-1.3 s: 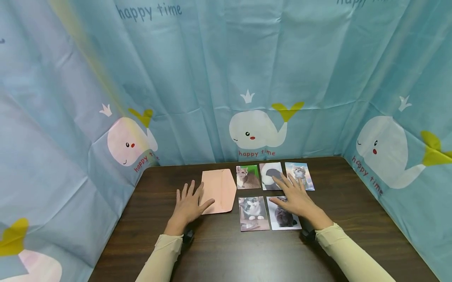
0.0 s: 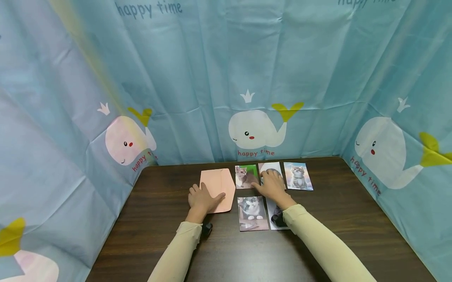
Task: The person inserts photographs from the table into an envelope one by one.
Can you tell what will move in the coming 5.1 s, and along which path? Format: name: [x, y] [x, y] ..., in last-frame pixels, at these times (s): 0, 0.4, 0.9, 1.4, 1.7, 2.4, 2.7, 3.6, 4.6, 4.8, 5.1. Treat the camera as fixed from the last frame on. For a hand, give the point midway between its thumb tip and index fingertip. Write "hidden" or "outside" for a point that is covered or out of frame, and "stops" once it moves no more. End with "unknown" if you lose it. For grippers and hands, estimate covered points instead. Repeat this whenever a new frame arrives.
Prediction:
kitten photo with green background: [247, 176] [247, 176] [246, 177] [243, 176] [244, 177] [240, 174] [236, 175] [231, 176] stops
left hand: [208, 190] [208, 190] [205, 192] [205, 189] [205, 190] [210, 187] [212, 188] [215, 189] stops
right hand: [252, 182] [251, 184] [249, 187] [249, 183] [250, 178] [245, 178] [240, 180] [235, 180] [228, 184] stops

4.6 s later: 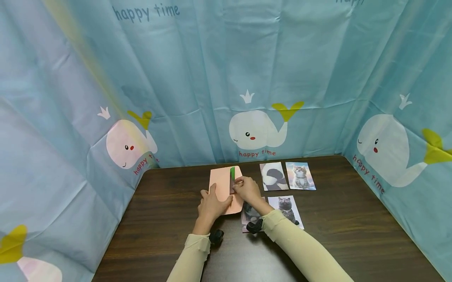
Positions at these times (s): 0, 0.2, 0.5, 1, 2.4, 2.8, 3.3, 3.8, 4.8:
black and white photo: [274, 176] [274, 176] [274, 176] [274, 176] [274, 176] [275, 176] [275, 175] [270, 179] [248, 178]
right hand: [229, 185] [229, 186] [227, 186] [233, 182] [278, 183] [278, 185] [278, 184] [277, 181] [256, 183]

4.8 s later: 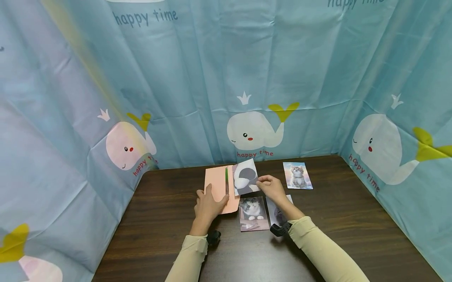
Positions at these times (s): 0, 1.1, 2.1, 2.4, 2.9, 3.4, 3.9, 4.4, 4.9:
black and white photo: [246, 177] [239, 179] [233, 182] [232, 182] [232, 182] [231, 181] stops
right hand: [254, 182] [245, 184] [237, 187] [234, 186] [230, 186] [228, 185] [225, 185] [234, 183] [259, 185]

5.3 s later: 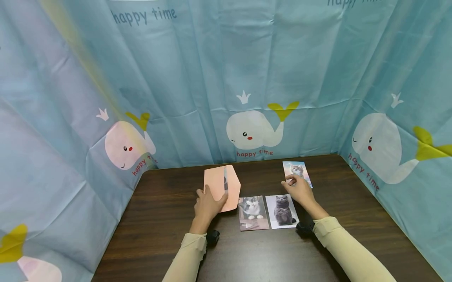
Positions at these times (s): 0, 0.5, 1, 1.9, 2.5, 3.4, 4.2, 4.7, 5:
pastel blue kitten photo: [297, 172] [297, 172] [296, 175] [283, 177] [260, 175] [240, 180] [234, 182] [231, 182] [230, 182]
right hand: [282, 181] [299, 179] [300, 182] [290, 181] [267, 178] [247, 182] [238, 183] [233, 185] [231, 185]

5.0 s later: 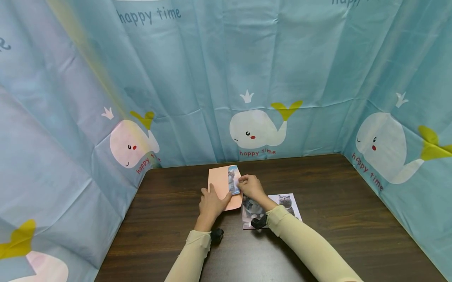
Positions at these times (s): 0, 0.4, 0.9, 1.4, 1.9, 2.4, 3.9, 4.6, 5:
right hand: [234, 184] [231, 184] [228, 184] [226, 184] [233, 182] [253, 182] [288, 212] [288, 215] [289, 218]

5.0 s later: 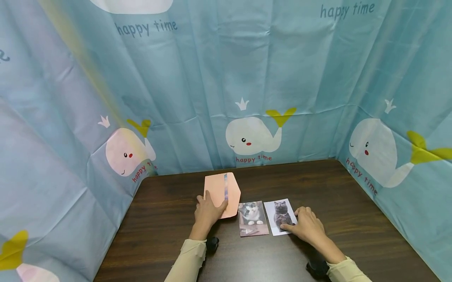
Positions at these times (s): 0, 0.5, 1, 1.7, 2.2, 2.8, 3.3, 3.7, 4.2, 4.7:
dark gray cat photo: [280, 217] [280, 215] [280, 215] [274, 196] [259, 188] [245, 184] [236, 182] [233, 182] [229, 184] [228, 183]
right hand: [286, 223] [287, 222] [290, 213] [285, 195] [269, 187] [254, 182] [245, 180] [241, 180] [234, 184] [231, 185]

